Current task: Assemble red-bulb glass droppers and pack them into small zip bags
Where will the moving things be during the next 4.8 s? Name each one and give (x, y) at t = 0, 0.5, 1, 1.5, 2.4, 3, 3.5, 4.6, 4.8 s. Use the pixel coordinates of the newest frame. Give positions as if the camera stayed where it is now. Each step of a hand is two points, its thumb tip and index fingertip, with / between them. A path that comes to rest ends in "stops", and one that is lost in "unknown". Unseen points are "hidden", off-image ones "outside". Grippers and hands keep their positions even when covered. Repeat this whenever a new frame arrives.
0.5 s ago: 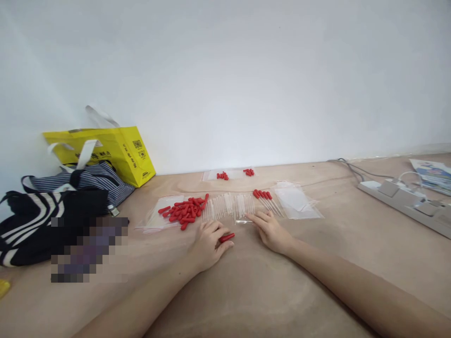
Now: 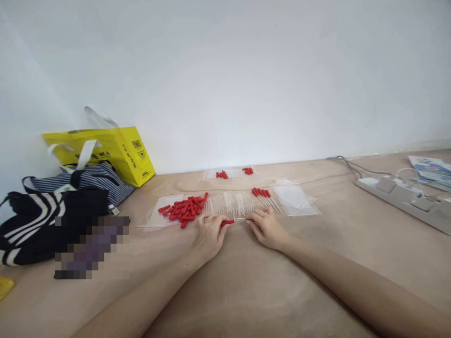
red rubber bulb: (228, 223) (223, 220) (225, 226) (227, 229) (227, 229) (265, 190) (265, 190) hidden hidden
clear glass dropper tube: (241, 219) (236, 221) (237, 226) (239, 227) (239, 228) (271, 198) hidden hidden hidden
left hand: (226, 225)/(229, 225) (226, 221)/(229, 221) (228, 226)/(229, 227) (231, 229)/(232, 231) (230, 229)/(230, 232) (222, 226)/(224, 217) (221, 225)/(221, 222) (193, 195)/(192, 196) (204, 200)/(205, 199)
right hand: (250, 222)/(246, 223) (245, 227)/(241, 228) (247, 230)/(242, 232) (249, 227)/(243, 230) (245, 228)/(242, 229) (272, 198)/(272, 196) (264, 200)/(264, 202) (252, 201)/(254, 205) (254, 211)/(253, 213)

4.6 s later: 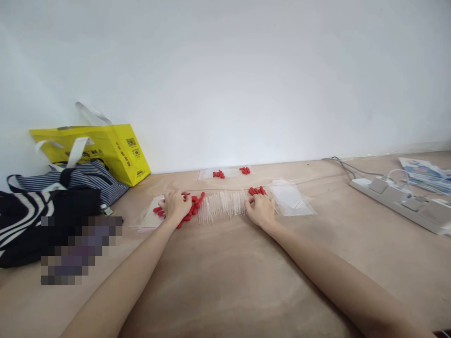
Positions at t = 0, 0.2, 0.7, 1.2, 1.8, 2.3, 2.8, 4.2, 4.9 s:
red rubber bulb: hidden (199, 196) (222, 235) (221, 222) (222, 221) (223, 226) (224, 230) (259, 190) hidden
clear glass dropper tube: hidden (242, 205) (237, 228) (239, 220) (233, 221) (233, 225) (234, 229) hidden hidden
left hand: (189, 195)/(188, 196) (200, 200)/(201, 199) (224, 237)/(226, 234) (224, 223)/(225, 223) (223, 222)/(226, 222) (226, 226)/(227, 229) (228, 230)/(228, 234) (203, 213)/(201, 207) (201, 202)/(196, 205)
right hand: (249, 201)/(250, 205) (250, 211)/(250, 214) (247, 228)/(248, 227) (245, 220)/(245, 223) (241, 222)/(239, 227) (242, 225)/(240, 231) (240, 228)/(239, 232) (260, 196)/(260, 198) (252, 201)/(254, 204)

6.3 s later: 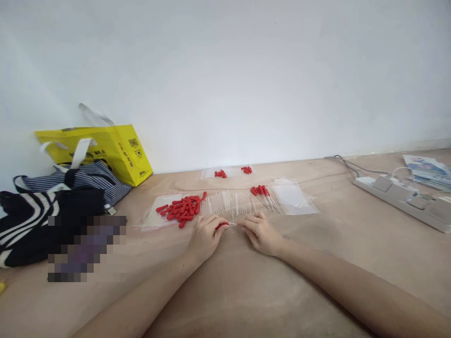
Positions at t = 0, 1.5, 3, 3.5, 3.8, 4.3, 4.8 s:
red rubber bulb: (223, 224) (222, 228) (261, 188) (260, 188) hidden hidden hidden
left hand: (228, 226)/(227, 227) (227, 229)/(228, 231) (213, 218)/(212, 210) (210, 218)/(210, 212) (204, 214)/(203, 208) (200, 199)/(199, 201) (218, 222)/(221, 217)
right hand: (245, 229)/(236, 228) (245, 227)/(243, 231) (262, 195)/(263, 196) (258, 195)/(260, 197) (255, 200)/(257, 204) (256, 199)/(257, 202) (257, 220)/(244, 215)

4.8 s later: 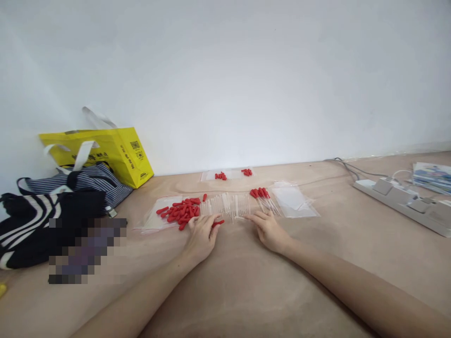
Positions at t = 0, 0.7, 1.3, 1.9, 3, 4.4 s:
red rubber bulb: (218, 223) (220, 226) (222, 232) (221, 231) (224, 231) (264, 191)
clear glass dropper tube: (243, 218) (232, 225) (233, 230) (235, 229) (236, 230) hidden
left hand: (218, 225)/(222, 219) (223, 226)/(225, 226) (226, 231)/(228, 235) (226, 233)/(226, 232) (226, 230)/(229, 232) (211, 220)/(212, 215)
right hand: (258, 222)/(244, 217) (242, 230)/(235, 230) (249, 232)/(237, 234) (241, 230)/(238, 231) (240, 232)/(239, 232) (262, 198)/(265, 200)

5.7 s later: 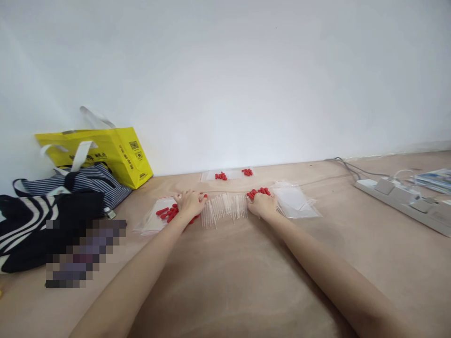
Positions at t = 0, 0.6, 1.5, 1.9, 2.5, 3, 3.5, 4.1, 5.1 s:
red rubber bulb: (205, 196) (210, 207) (221, 231) (221, 229) (221, 235) (225, 243) (224, 237) (259, 194) hidden
clear glass dropper tube: hidden hidden (252, 208) (234, 227) (233, 235) (235, 241) (235, 236) hidden hidden
left hand: (205, 197)/(203, 196) (208, 190)/(209, 191) (222, 233)/(223, 225) (223, 231)/(227, 228) (225, 236)/(227, 236) (230, 242)/(230, 246) (228, 238)/(228, 240) (217, 231)/(218, 220) (200, 215)/(196, 213)
right hand: (251, 200)/(254, 203) (254, 197)/(256, 202) (258, 211)/(256, 214) (244, 230)/(240, 231) (242, 236)/(238, 239) (243, 239)/(238, 243) (240, 237)/(237, 237) (258, 200)/(259, 200) (252, 203)/(255, 208)

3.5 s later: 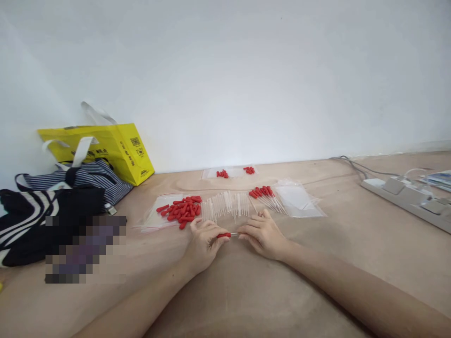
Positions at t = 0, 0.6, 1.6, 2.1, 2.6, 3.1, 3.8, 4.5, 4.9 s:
red rubber bulb: (224, 236) (261, 192) hidden hidden hidden hidden hidden hidden hidden
red rubber bulb: hidden hidden hidden hidden (215, 216) (219, 243) (224, 225) (221, 228) (222, 232)
clear glass dropper tube: hidden hidden hidden hidden (254, 221) (245, 226) (237, 225) (233, 228) (234, 232)
left hand: (228, 236)/(229, 238) (218, 229)/(219, 217) (200, 213)/(197, 211) (199, 205)/(195, 208) (210, 214)/(208, 218) (226, 246)/(229, 241) (223, 227)/(221, 222) (226, 230)/(226, 229) (226, 233)/(228, 234)
right hand: (241, 235)/(238, 236) (260, 198)/(261, 198) (254, 201)/(257, 206) (267, 204)/(270, 213) (261, 220)/(264, 223) (251, 233)/(256, 228) (245, 228)/(241, 230) (242, 233)/(239, 236) (244, 234)/(240, 238)

